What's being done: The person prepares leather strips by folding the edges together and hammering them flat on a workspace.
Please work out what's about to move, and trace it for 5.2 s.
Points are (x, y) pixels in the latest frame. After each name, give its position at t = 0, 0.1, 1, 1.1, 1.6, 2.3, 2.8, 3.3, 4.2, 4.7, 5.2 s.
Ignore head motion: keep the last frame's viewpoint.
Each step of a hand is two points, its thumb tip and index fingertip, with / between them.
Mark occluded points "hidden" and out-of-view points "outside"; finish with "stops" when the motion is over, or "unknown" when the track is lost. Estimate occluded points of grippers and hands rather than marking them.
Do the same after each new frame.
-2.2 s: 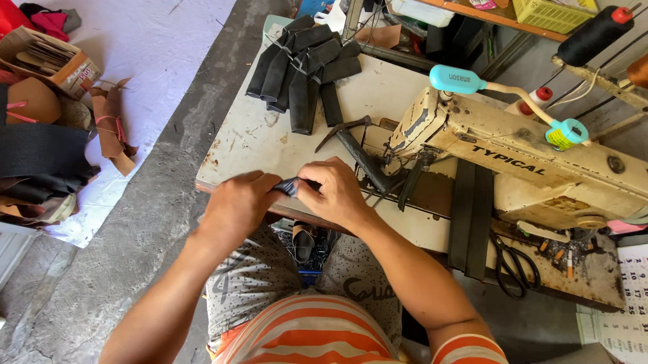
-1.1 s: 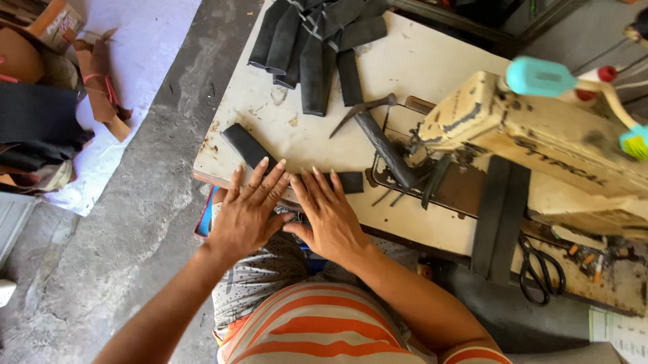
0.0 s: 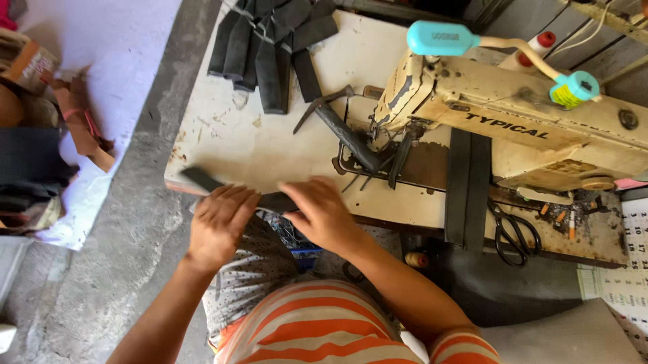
black leather strip: (259, 200) (249, 207) (233, 239) (230, 239) (226, 235) (236, 239) (243, 229) (250, 224) (231, 210) (241, 214) (258, 221)
left hand: (253, 206)/(258, 197) (234, 213)/(244, 204) (226, 239)/(231, 229) (223, 239)/(231, 230) (202, 238)/(218, 222) (209, 249)/(233, 228) (216, 229)/(228, 223) (238, 223)/(241, 221) (228, 214)/(229, 205) (233, 216)/(236, 209) (240, 225)/(249, 220)
right hand: (284, 213)/(278, 186) (298, 212)/(311, 177) (306, 243)/(310, 238) (300, 245)/(305, 236) (312, 230)/(321, 215) (292, 253)/(263, 220) (300, 229)/(291, 214) (268, 228)/(255, 211) (302, 214)/(295, 183) (306, 217)/(310, 204) (301, 228)/(290, 216)

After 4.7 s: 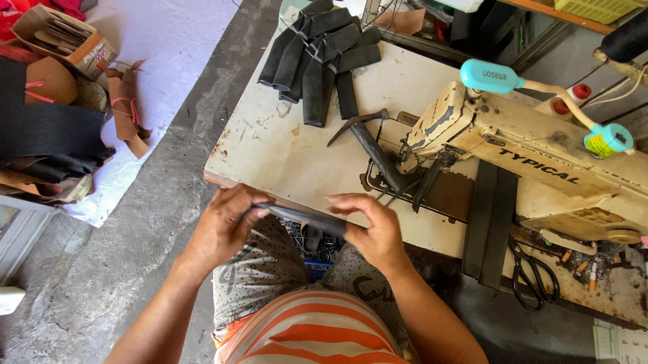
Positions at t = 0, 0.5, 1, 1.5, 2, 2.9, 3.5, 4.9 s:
black leather strip: (275, 209) (290, 217) (294, 211) (294, 209) (298, 202) (296, 180) (296, 190) (275, 194)
left hand: (267, 209)/(271, 204) (274, 218)/(283, 215) (287, 209)/(289, 203) (291, 213)/(294, 205) (295, 208)/(293, 199) (284, 176)/(288, 178) (293, 192)/(290, 186) (259, 194)/(263, 190)
right hand: (334, 222)/(340, 209) (327, 231)/(319, 218) (306, 217)/(298, 198) (304, 211)/(300, 204) (307, 202)/(307, 206) (310, 191)/(308, 173) (310, 197)/(308, 191) (336, 198)/(349, 195)

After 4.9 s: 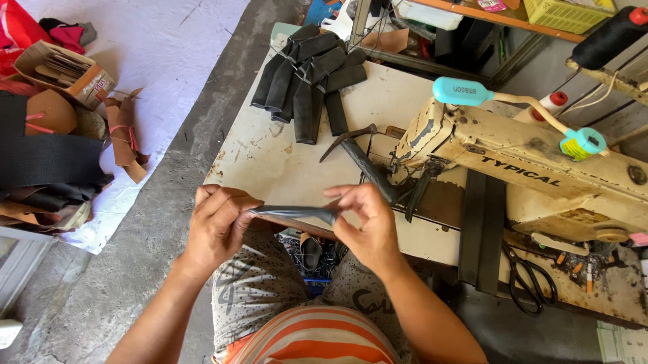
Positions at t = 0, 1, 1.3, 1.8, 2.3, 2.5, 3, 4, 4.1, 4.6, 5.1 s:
black leather strip: (269, 210) (291, 207) (292, 183) (282, 207) (291, 195) (293, 189) (292, 186) (283, 185) (287, 184) (286, 188) (288, 193)
hammer with black handle: (362, 163) (362, 163) (362, 163) (362, 163) (362, 163) (362, 163) (362, 163) (362, 163) (362, 163) (359, 158) (343, 193)
left hand: (255, 211)/(258, 208) (289, 214)/(294, 194) (305, 205)/(300, 196) (275, 209)/(278, 210) (286, 198)/(284, 195) (286, 195)/(285, 182) (295, 212)/(290, 183) (292, 225)/(281, 181) (296, 228)/(286, 184) (306, 234)/(301, 183) (297, 234)/(304, 190)
right hand: (329, 212)/(340, 208) (302, 212)/(296, 204) (301, 204)/(296, 190) (313, 199)/(309, 166) (310, 199)/(310, 206) (311, 196)/(310, 175) (295, 221)/(299, 187) (279, 231)/(291, 184) (278, 234)/(293, 186) (361, 180)/(366, 149) (344, 209)/(343, 201)

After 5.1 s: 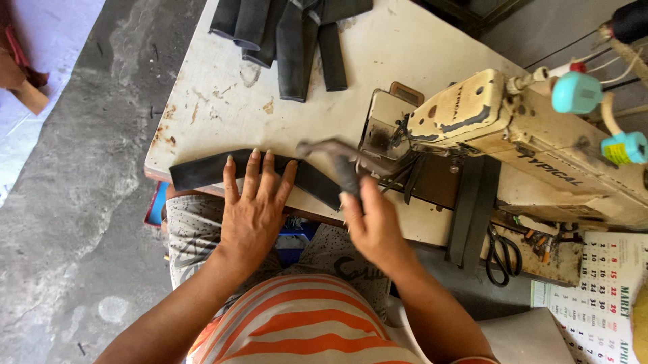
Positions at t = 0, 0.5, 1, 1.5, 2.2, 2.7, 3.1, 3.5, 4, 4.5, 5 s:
black leather strip: (269, 164) (271, 163) (269, 161) (268, 163) (261, 160) (260, 159) (258, 161) (259, 162) (255, 162) (257, 166) (257, 169)
hammer with black handle: (348, 178) (343, 184) (334, 183) (331, 183) (338, 188) (315, 183) (325, 177) (336, 178) (305, 166) (292, 175) (313, 180)
left hand: (280, 212)/(293, 164) (275, 210)/(281, 165) (272, 205)/(282, 164) (258, 209)/(263, 162) (258, 197)/(259, 160) (267, 210)/(261, 165) (268, 211)/(271, 165) (267, 204)/(272, 167) (265, 204)/(272, 166) (269, 212)/(274, 171) (271, 208)/(275, 171)
right hand: (350, 199)/(347, 187) (335, 200)/(341, 182) (333, 202)/(340, 191) (329, 202)/(340, 190) (325, 206)/(333, 198) (308, 206)/(322, 197) (320, 198)/(333, 192) (312, 193)/(326, 187) (292, 191)/(307, 184) (280, 195)/(299, 184) (308, 197)/(322, 191)

